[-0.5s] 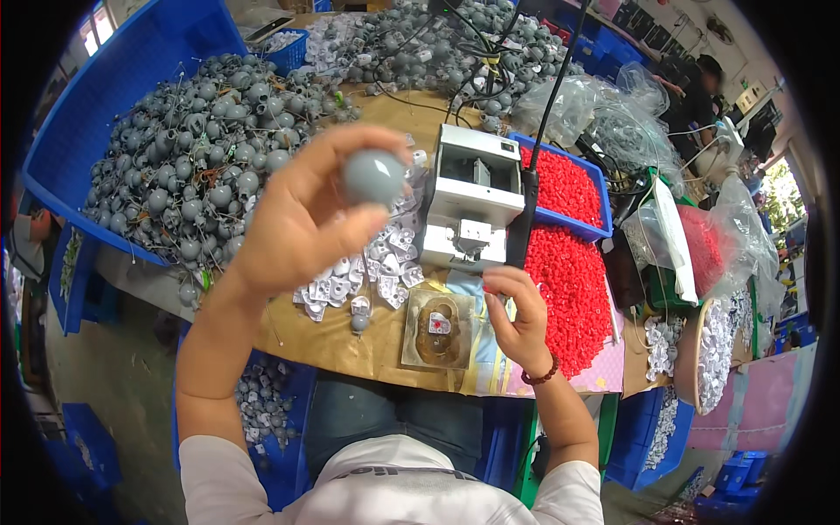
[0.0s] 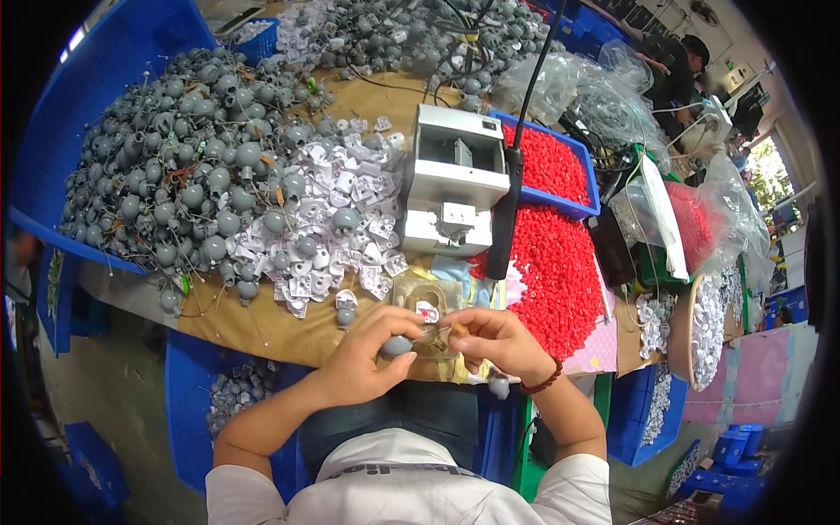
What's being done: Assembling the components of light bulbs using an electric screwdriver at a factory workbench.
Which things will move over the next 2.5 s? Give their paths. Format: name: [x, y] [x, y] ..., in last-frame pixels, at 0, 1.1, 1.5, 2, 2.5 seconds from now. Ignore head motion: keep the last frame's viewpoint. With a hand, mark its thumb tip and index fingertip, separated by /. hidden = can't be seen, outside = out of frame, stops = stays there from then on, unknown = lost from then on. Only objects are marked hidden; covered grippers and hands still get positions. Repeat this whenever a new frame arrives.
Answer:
left hand: [407, 361]/[417, 337] [405, 352]/[411, 339] [408, 338]/[420, 315] [411, 331]/[426, 312] [417, 331]/[427, 312]
right hand: [453, 345]/[439, 327] [432, 337]/[431, 327] [442, 331]/[431, 310] [474, 331]/[472, 307] [474, 302]/[478, 282]

